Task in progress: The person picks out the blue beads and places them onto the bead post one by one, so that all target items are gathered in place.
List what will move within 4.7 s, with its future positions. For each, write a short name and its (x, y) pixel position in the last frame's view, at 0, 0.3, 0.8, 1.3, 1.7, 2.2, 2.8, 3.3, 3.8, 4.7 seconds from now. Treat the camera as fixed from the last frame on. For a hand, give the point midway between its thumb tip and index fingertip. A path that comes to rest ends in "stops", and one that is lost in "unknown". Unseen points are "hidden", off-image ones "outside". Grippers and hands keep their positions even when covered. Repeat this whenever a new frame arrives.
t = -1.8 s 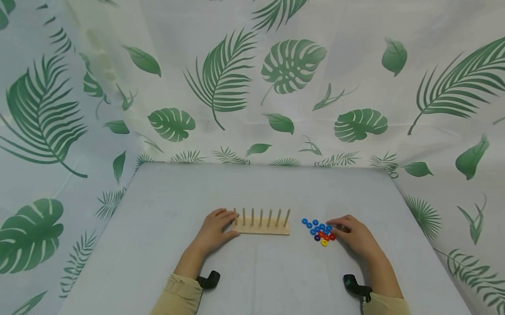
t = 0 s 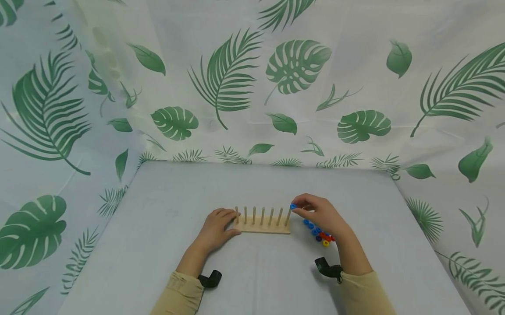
blue bead: (293, 207) (290, 208) (288, 215) (286, 222) stops
right hand: (300, 207) (297, 210) (296, 216) (295, 223) (294, 225) (294, 224) (299, 220) (329, 215) (335, 223) (332, 225)

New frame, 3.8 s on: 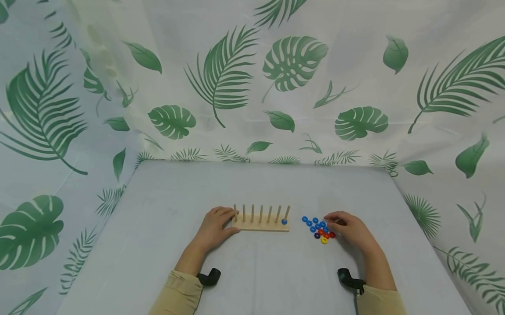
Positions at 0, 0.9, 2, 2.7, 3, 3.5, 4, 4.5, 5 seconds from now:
blue bead: (323, 224) (324, 222) (326, 217) (308, 204) (301, 203) (291, 204) (287, 211) (285, 218) (284, 219)
right hand: (334, 220) (330, 222) (332, 218) (314, 205) (307, 204) (297, 206) (294, 212) (292, 219) (291, 222)

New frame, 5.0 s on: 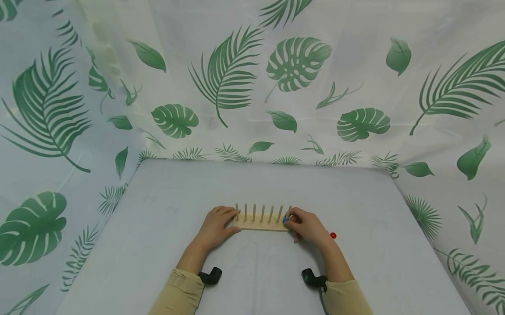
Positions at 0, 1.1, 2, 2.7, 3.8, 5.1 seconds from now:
blue bead: (317, 220) (317, 220) (317, 220) (319, 219) (320, 217) (302, 203)
right hand: (293, 222) (324, 213) (325, 218) (325, 219) (327, 218) (308, 203)

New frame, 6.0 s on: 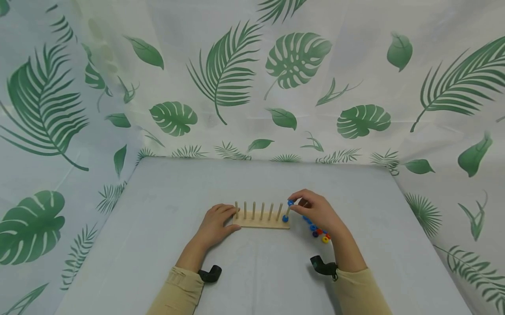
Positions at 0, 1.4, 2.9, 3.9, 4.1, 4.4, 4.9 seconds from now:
blue bead: (290, 203) (286, 216) stops
right hand: (297, 203) (293, 218) (332, 217) (332, 220) stops

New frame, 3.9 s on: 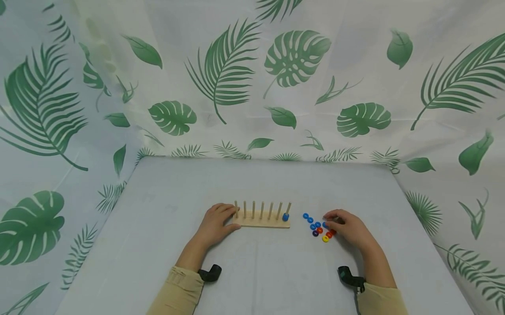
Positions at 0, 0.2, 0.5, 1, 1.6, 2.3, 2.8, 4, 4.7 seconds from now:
blue bead: (325, 225) (325, 224) (325, 222) (326, 221) (326, 222) (326, 217) (324, 211) (294, 200) (288, 207)
right hand: (332, 219) (332, 221) (332, 221) (331, 221) (332, 222) (333, 217) (329, 212) (301, 200) (295, 208)

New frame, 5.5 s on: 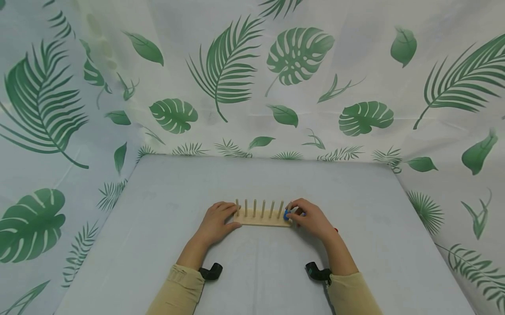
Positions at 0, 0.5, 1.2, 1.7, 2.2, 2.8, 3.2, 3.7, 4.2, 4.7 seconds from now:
blue bead: (319, 223) (319, 223) (319, 223) (319, 223) (319, 223) (319, 220) (320, 219) (319, 219) (320, 216) (318, 206)
right hand: (295, 213) (294, 213) (317, 206) (328, 214) (328, 219) (326, 219) (326, 218) (326, 218) (327, 216) (324, 208)

